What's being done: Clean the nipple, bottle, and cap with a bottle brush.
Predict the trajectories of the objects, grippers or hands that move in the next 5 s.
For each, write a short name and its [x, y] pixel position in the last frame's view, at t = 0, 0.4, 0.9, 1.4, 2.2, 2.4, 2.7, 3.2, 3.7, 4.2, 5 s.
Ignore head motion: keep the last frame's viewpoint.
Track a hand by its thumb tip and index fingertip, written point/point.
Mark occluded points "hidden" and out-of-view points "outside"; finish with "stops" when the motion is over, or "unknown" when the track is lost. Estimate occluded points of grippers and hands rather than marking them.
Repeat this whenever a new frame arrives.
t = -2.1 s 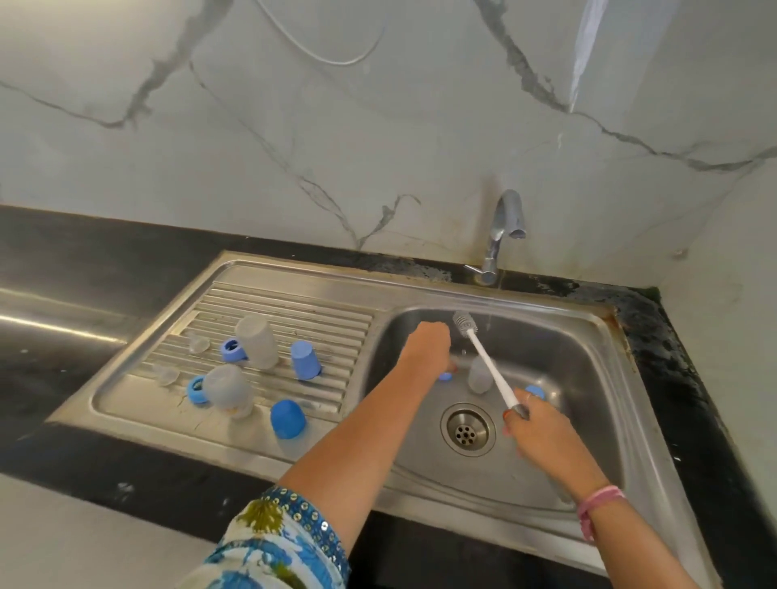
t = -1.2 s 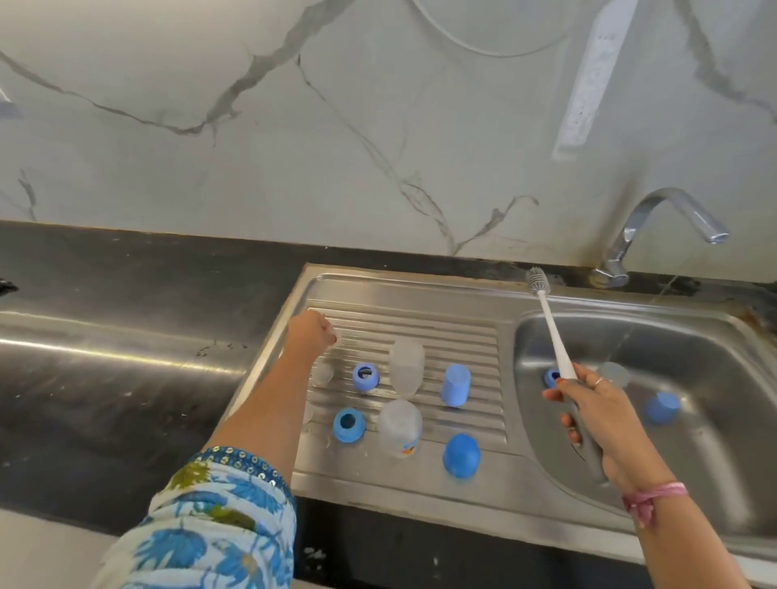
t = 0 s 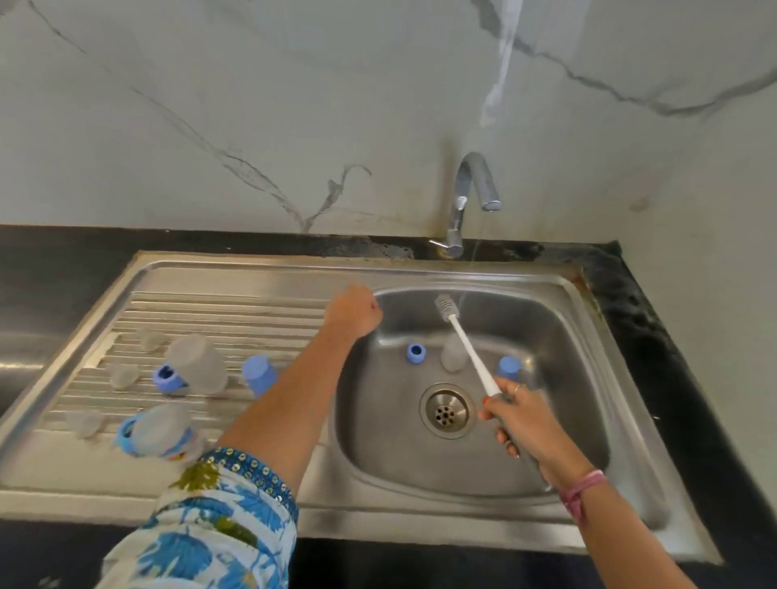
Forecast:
white and grey bottle brush: [490, 386] [513, 382] [517, 369] [523, 376] [520, 364] [514, 364] [520, 362] [528, 356] [525, 352] [531, 353] [529, 346]
blue bottle collar ring: [416, 353] [416, 353] [414, 349] [439, 312] [468, 279] [450, 282] [464, 279] [473, 272] [463, 270] stops
left hand: [370, 308]/[370, 312] [418, 371]/[417, 357] [416, 361]/[415, 353] [441, 305]/[447, 306] [459, 269]/[470, 280] [460, 255]/[462, 273] [467, 265]/[469, 281] [477, 257]/[477, 274] [471, 252]/[471, 267] [466, 259]/[463, 260] [445, 249]/[471, 269]
right hand: [489, 404]/[478, 386] [511, 397]/[504, 374] [519, 386]/[513, 364] [526, 392]/[520, 371] [522, 369]/[511, 358] [512, 372]/[502, 357] [519, 366]/[504, 358] [528, 358]/[507, 353] [524, 355]/[508, 348] [535, 357]/[519, 351] [529, 349]/[525, 316]

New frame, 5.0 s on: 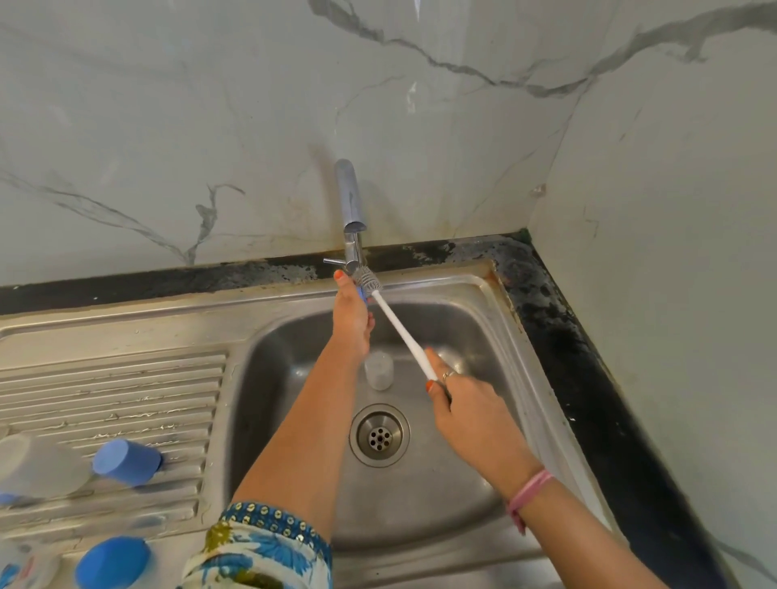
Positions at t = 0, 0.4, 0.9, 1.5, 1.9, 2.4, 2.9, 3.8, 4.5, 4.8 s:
white and grey bottle brush: [430, 373] [430, 360] [422, 373] [429, 365] [416, 371] [439, 358] [427, 351] [444, 360] [432, 368] [460, 348]
blue bottle collar ring: [362, 293] [365, 294] [343, 298] [353, 291] [339, 293] [354, 288] [378, 290] [358, 293] [346, 287] [353, 293]
left hand: [337, 269]/[370, 287] [354, 268]/[374, 287] [357, 286]/[353, 288] [346, 287]/[354, 286] [344, 291]/[344, 283] [354, 286]/[352, 282] [366, 290]/[371, 289] [357, 273]/[357, 271] [336, 272]/[350, 279] [356, 285]/[361, 284]
right hand: [429, 377]/[423, 338] [431, 363]/[429, 328] [420, 374]/[416, 341] [427, 369]/[424, 335] [420, 377]/[416, 338] [442, 368]/[440, 327] [430, 358]/[427, 318] [444, 363]/[437, 329] [437, 376]/[432, 336] [477, 366]/[451, 320]

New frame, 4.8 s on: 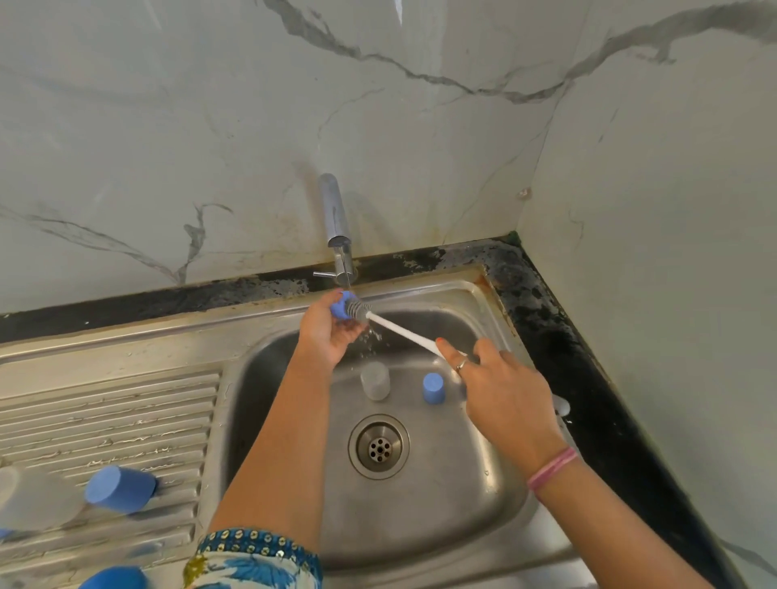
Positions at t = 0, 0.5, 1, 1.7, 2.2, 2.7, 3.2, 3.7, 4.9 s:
white and grey bottle brush: [452, 356] [430, 379] [431, 387] [437, 393] [424, 382] [398, 398] [276, 413] [186, 433] [368, 432]
blue bottle collar ring: [344, 305] [345, 291] [350, 291] [330, 301] [340, 279] [311, 333] [87, 365] outside [33, 450]
chrome faucet lever: [325, 274] [325, 274] [325, 274] [325, 274] [341, 263] [328, 274] stops
left hand: [346, 297]/[351, 296] [332, 278]/[343, 291] [339, 280]/[362, 284] [332, 283]/[328, 286] [362, 281]/[346, 256] [327, 328]/[317, 332] [114, 373]/[88, 369] [13, 455]/[10, 420] [221, 373]/[222, 374]
right hand: [469, 373]/[441, 328] [433, 386]/[422, 354] [434, 394]/[418, 376] [438, 395]/[422, 372] [425, 388]/[414, 372] [399, 405]/[385, 379] [272, 422]/[264, 392] [183, 445]/[182, 415] [365, 444]/[363, 417]

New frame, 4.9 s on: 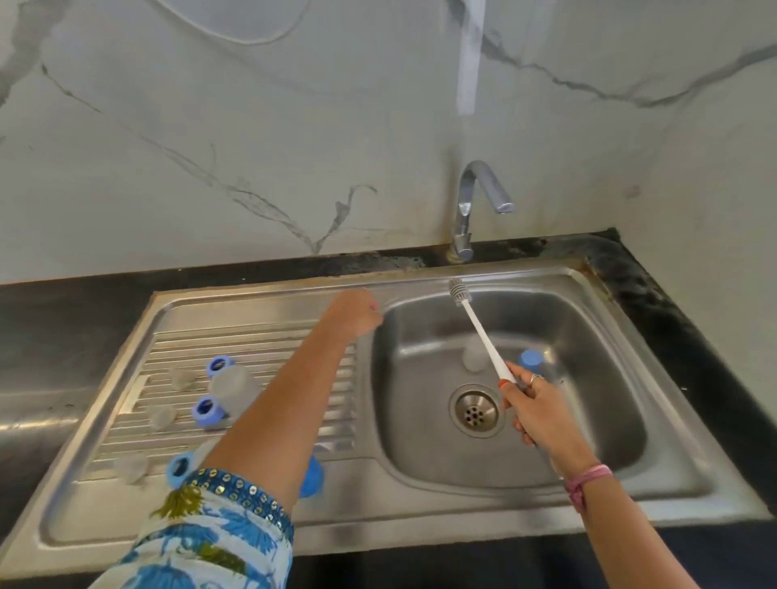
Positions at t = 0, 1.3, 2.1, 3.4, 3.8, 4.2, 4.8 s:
white and grey bottle brush: [505, 373] [573, 362] [571, 371] [594, 367] [555, 359] [555, 351] [559, 343]
small clear baby bottle: [475, 352] [493, 303] [489, 288] [467, 276] [472, 278] [476, 283] [477, 275]
left hand: [375, 317]/[371, 320] [494, 281]/[481, 241] [484, 268]/[473, 280] [462, 259]/[453, 266] [491, 256]/[474, 267] [489, 251]/[481, 273] [484, 237]/[480, 262]
right hand: [504, 382]/[499, 362] [571, 368]/[566, 350] [570, 380]/[567, 362] [595, 377]/[589, 346] [557, 366]/[548, 347] [558, 363]/[551, 334] [554, 345]/[548, 318]

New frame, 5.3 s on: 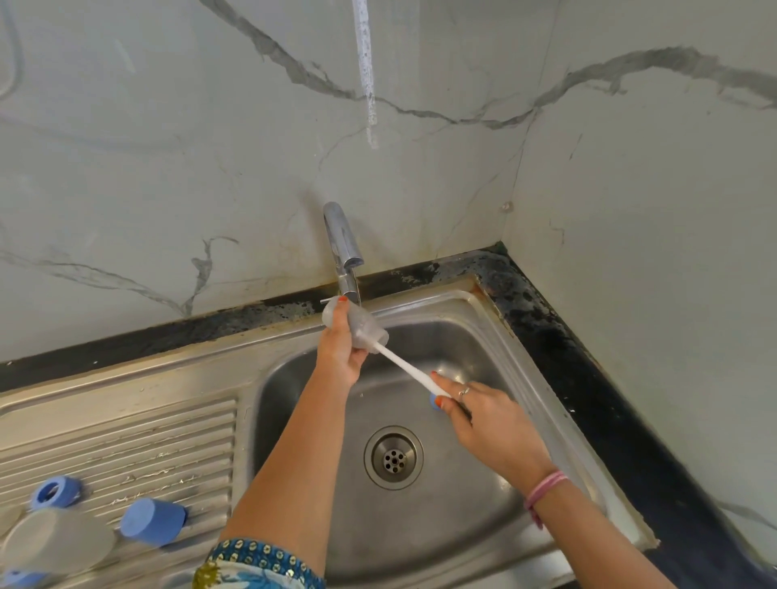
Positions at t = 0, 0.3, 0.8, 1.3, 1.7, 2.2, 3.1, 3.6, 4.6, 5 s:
white and grey bottle brush: [441, 392] [445, 384] [447, 391] [465, 392] [434, 391] [416, 399] [413, 388] [409, 404] [414, 395] [415, 393]
small clear baby bottle: [356, 324] [345, 326] [325, 322] [330, 314] [344, 322] [328, 322] [339, 310] [326, 307] [340, 299] [338, 302]
left hand: [350, 299]/[352, 318] [333, 305]/[336, 328] [315, 303]/[310, 323] [320, 299]/[314, 316] [342, 311]/[328, 315] [329, 311]/[308, 310] [330, 298]/[330, 294] [348, 286]/[325, 306] [352, 295]/[340, 291] [356, 295]/[350, 298]
right hand: [441, 396]/[431, 367] [452, 393]/[441, 363] [448, 398]/[434, 369] [469, 402]/[454, 376] [435, 400]/[425, 360] [415, 404]/[409, 362] [408, 390]/[406, 348] [408, 407]/[404, 364] [411, 394]/[408, 361] [415, 391]/[412, 366]

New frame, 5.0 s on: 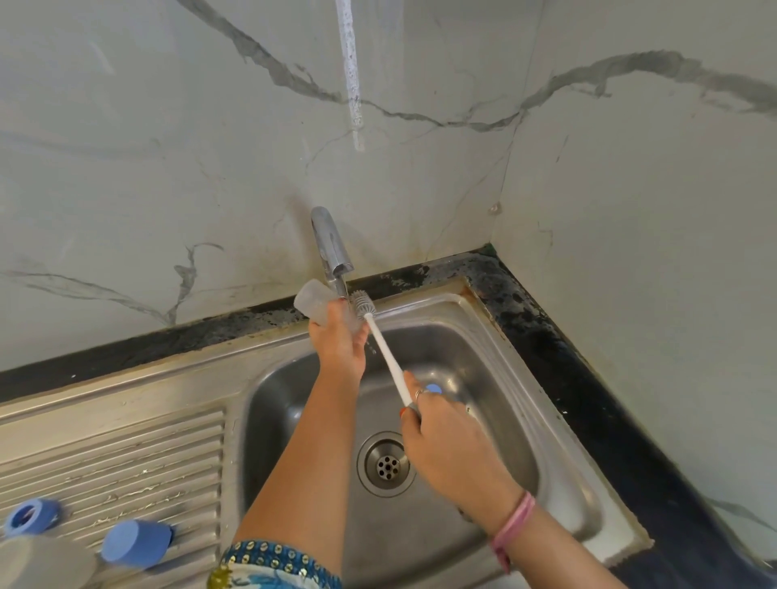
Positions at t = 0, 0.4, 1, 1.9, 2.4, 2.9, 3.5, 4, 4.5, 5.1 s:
white and grey bottle brush: [408, 401] [413, 407] [456, 403] [449, 379] [451, 397] [422, 379] [406, 400] [402, 399] [441, 413] [416, 393]
small clear baby bottle: [328, 308] [317, 310] [322, 322] [327, 309] [325, 315] [351, 306] [322, 310] [318, 312] [325, 303] [344, 302]
left hand: [346, 301]/[340, 303] [331, 291]/[329, 308] [312, 295]/[329, 317] [344, 289]/[342, 300] [339, 297]/[335, 300] [369, 304]/[355, 291] [344, 298]/[342, 303] [314, 295]/[337, 304] [327, 289]/[338, 311] [344, 282]/[364, 298]
right hand: [408, 399]/[405, 373] [410, 409]/[402, 369] [458, 411]/[442, 369] [466, 398]/[444, 357] [452, 414]/[434, 389] [421, 382]/[418, 361] [404, 398]/[397, 363] [403, 405]/[387, 375] [441, 442]/[424, 392] [426, 402]/[410, 382]

